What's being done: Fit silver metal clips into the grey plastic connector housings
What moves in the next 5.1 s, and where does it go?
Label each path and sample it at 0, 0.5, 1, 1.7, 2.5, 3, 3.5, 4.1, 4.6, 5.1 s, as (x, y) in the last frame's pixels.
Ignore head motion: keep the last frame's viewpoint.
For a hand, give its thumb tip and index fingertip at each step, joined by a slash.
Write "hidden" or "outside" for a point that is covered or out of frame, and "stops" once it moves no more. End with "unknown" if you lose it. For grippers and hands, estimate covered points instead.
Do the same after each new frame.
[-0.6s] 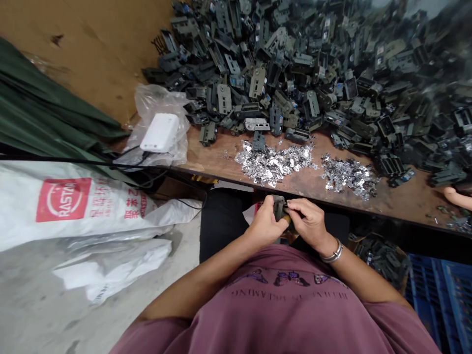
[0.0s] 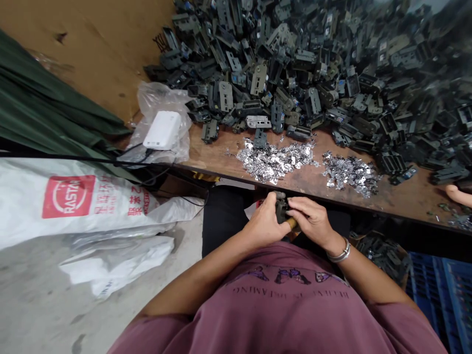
grey plastic connector housing: (281, 207) (269, 210) hidden hidden hidden hidden hidden hidden hidden hidden
grey plastic connector housing: hidden hidden hidden (287, 170) (284, 197) (287, 198) (287, 203) (285, 212) stops
left hand: (290, 219)/(282, 207) (270, 196)/(270, 202) unknown
right hand: (291, 211)/(284, 207) (295, 212)/(291, 211) (310, 152)/(311, 144) (300, 176)/(298, 174) (324, 176)/(323, 176) (318, 174)/(319, 176) (303, 201)/(299, 204) (304, 216)/(293, 213) (301, 216)/(295, 216) (302, 207)/(299, 202)

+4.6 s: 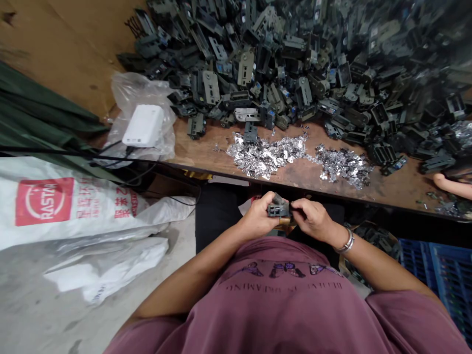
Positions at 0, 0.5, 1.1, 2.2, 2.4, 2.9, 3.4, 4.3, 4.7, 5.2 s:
grey plastic connector housing: (278, 207) (277, 204) (273, 208) (281, 201) (281, 200) (278, 202) (260, 203) hidden hidden hidden
grey plastic connector housing: (268, 117) (268, 117) (268, 117) (268, 117) (268, 117) (268, 117) (268, 117) (268, 116) (267, 122) (285, 182)
left hand: (289, 220)/(285, 206) (288, 215)/(279, 201) (280, 202)/(280, 196) (289, 206)/(289, 190) (289, 206)/(289, 193) (284, 213)/(279, 202) (262, 193)/(262, 197) (275, 197)/(272, 204) (267, 183)/(276, 192) (290, 188)/(286, 188)
right hand: (295, 211)/(289, 211) (295, 201)/(292, 196) (286, 191)/(279, 185) (289, 199)/(283, 194) (291, 201)/(283, 196) (288, 206)/(279, 196) (283, 208)/(277, 203) (270, 126)/(272, 109) (266, 130)/(269, 126) (322, 179)/(321, 178)

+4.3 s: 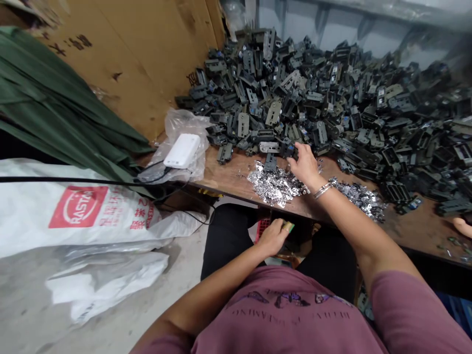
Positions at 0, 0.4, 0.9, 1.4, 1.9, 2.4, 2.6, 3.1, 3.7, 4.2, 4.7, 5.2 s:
grey plastic connector housing: (291, 151) (290, 158) (304, 214) (309, 219) (310, 219) (306, 234) (305, 236) (304, 242) (300, 241) (293, 245) (289, 237) (292, 239)
left hand: (289, 225)/(286, 232) (286, 212)/(293, 221) (308, 220)/(303, 218) (316, 226)/(306, 222) (317, 231)/(306, 220) (314, 247)/(307, 230) (313, 249)/(307, 233) (310, 253)/(307, 238) (310, 251)/(298, 234) (300, 239)/(299, 233) (296, 226)/(295, 226) (301, 227)/(297, 227)
right hand: (290, 159)/(293, 145) (287, 162)/(290, 159) (338, 211)/(336, 211) (325, 209)/(325, 210) (325, 218)/(319, 217) (324, 239)/(317, 236) (321, 242)/(313, 240) (316, 244)/(311, 243) (311, 238)/(307, 232) (304, 238)/(297, 224) (310, 194)/(308, 194) (311, 195)/(308, 192)

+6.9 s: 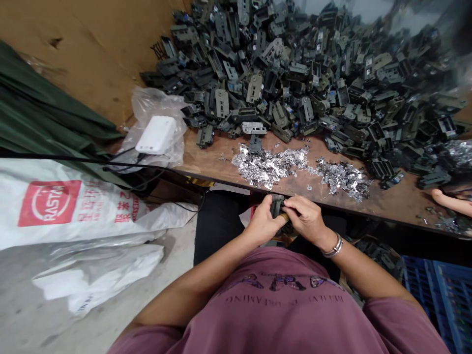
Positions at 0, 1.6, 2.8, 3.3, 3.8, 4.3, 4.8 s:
grey plastic connector housing: (277, 206) (252, 215) hidden hidden hidden hidden hidden
grey plastic connector housing: (254, 144) (254, 144) (270, 161) (282, 198) (285, 208) (280, 214) (280, 214)
left hand: (286, 216)/(282, 206) (245, 189)/(256, 199) (249, 182)/(268, 201) (294, 205)/(287, 199) (295, 219)/(290, 204) (292, 227)/(283, 214) (289, 226)/(280, 214)
right hand: (286, 207)/(280, 207) (286, 206)/(281, 204) (277, 169)/(275, 155) (310, 187)/(311, 188) (300, 208)/(296, 211) (298, 217)/(292, 218) (302, 216)/(292, 213)

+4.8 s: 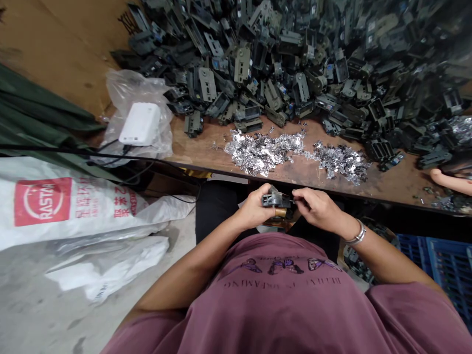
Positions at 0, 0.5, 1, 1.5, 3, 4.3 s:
left hand: (286, 212)/(276, 201) (288, 211)/(277, 200) (290, 204)/(276, 190) (279, 191)/(281, 186) (282, 190)/(279, 179) (278, 210)/(272, 200)
right hand: (298, 202)/(289, 199) (294, 208)/(283, 202) (289, 190)/(284, 187) (288, 182)/(282, 175) (297, 171)/(298, 175) (282, 199)/(272, 200)

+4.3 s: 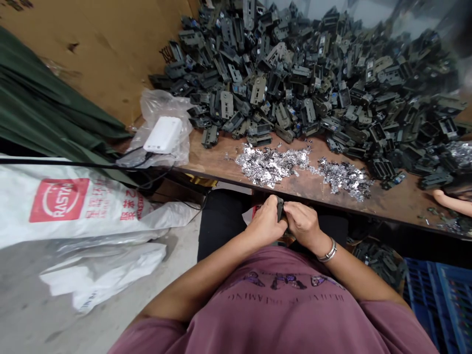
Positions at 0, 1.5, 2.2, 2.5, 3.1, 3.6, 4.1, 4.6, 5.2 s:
grey plastic connector housing: (280, 208) (279, 213) (277, 222) (281, 220) (280, 218) (280, 215) (282, 215) (282, 218) (277, 212)
left hand: (283, 221)/(278, 211) (278, 226)/(280, 218) (281, 225)/(284, 213) (282, 227)/(284, 215) (282, 225)/(281, 218) (281, 225)/(279, 219) (281, 226)/(279, 220) (289, 229)/(284, 216) (283, 214)/(277, 220)
right hand: (287, 211)/(278, 211) (287, 217)/(277, 211) (290, 212)/(291, 205) (288, 215)/(288, 212) (287, 217)/(284, 214) (287, 218)/(282, 216) (288, 218)/(281, 214) (288, 219)/(282, 209) (288, 221)/(283, 218)

